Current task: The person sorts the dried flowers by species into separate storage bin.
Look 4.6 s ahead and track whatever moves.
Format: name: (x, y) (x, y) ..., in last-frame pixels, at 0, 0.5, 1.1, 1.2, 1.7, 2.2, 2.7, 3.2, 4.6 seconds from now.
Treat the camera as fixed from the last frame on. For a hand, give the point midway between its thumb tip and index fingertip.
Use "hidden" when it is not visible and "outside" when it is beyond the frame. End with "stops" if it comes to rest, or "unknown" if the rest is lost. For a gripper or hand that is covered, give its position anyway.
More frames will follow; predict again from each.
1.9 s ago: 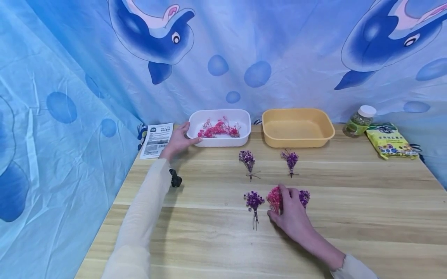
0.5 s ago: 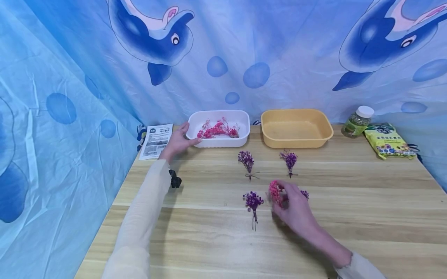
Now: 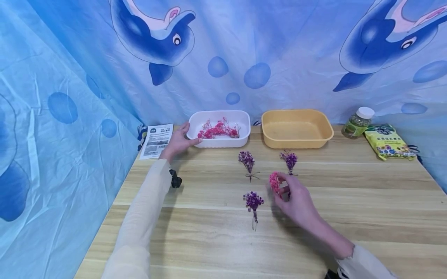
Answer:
pink dried flower bunch: (276, 183) (274, 172) (256, 148) (254, 145) (241, 130) (228, 123) (223, 122) (221, 122) (223, 130)
right hand: (273, 188) (271, 178) (254, 151) (251, 147) (239, 132) (225, 122) (219, 122) (216, 123) (267, 127)

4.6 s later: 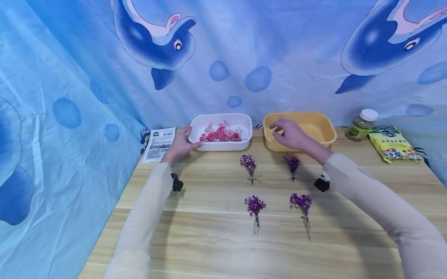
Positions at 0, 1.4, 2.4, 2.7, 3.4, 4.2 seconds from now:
left hand: (191, 134) (192, 134) (229, 157) (242, 163) (250, 164) (249, 164)
right hand: (269, 130) (325, 130) stops

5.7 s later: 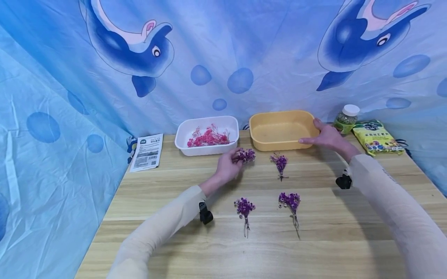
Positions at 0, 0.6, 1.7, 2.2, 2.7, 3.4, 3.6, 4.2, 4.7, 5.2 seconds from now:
purple dried flower bunch: (245, 156) (256, 142) (276, 120) (278, 122) (285, 139) stops
left hand: (237, 155) (249, 140) (270, 119) (270, 121) (269, 120) (278, 158) (279, 161) (284, 164) (284, 165) (281, 162)

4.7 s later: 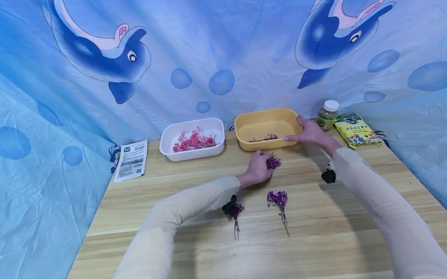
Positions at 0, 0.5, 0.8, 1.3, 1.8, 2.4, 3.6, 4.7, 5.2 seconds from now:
purple dried flower bunch: (272, 163) (270, 160) (269, 160) (268, 158) (267, 147) (265, 130) (261, 136) stops
left hand: (270, 164) (267, 161) (266, 161) (266, 159) (262, 149) (260, 131) (255, 121) (227, 167) (222, 191)

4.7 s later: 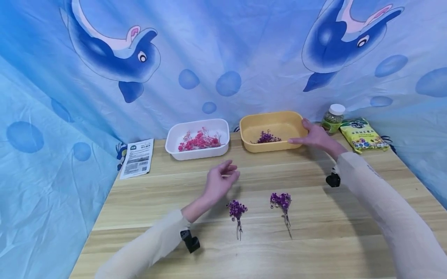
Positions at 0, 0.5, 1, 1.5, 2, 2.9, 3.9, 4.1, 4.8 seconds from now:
purple dried flower bunch: (237, 212) (237, 212) (237, 212) (237, 212) (237, 211) (234, 212) (233, 202) (234, 199) (235, 181)
left hand: (232, 167) (227, 191) (230, 209) (235, 213) (236, 214) (232, 211) (232, 200) (232, 198) (234, 181)

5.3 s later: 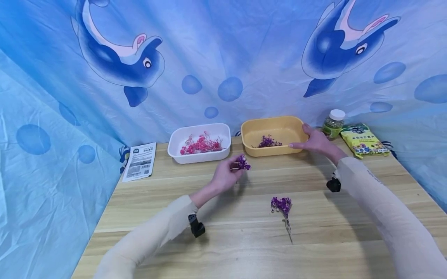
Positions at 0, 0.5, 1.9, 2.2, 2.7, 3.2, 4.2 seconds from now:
purple dried flower bunch: (241, 164) (251, 145) (256, 125) (255, 137) stops
left hand: (240, 164) (251, 144) (254, 124) (254, 122) (259, 128) (262, 157) (279, 206)

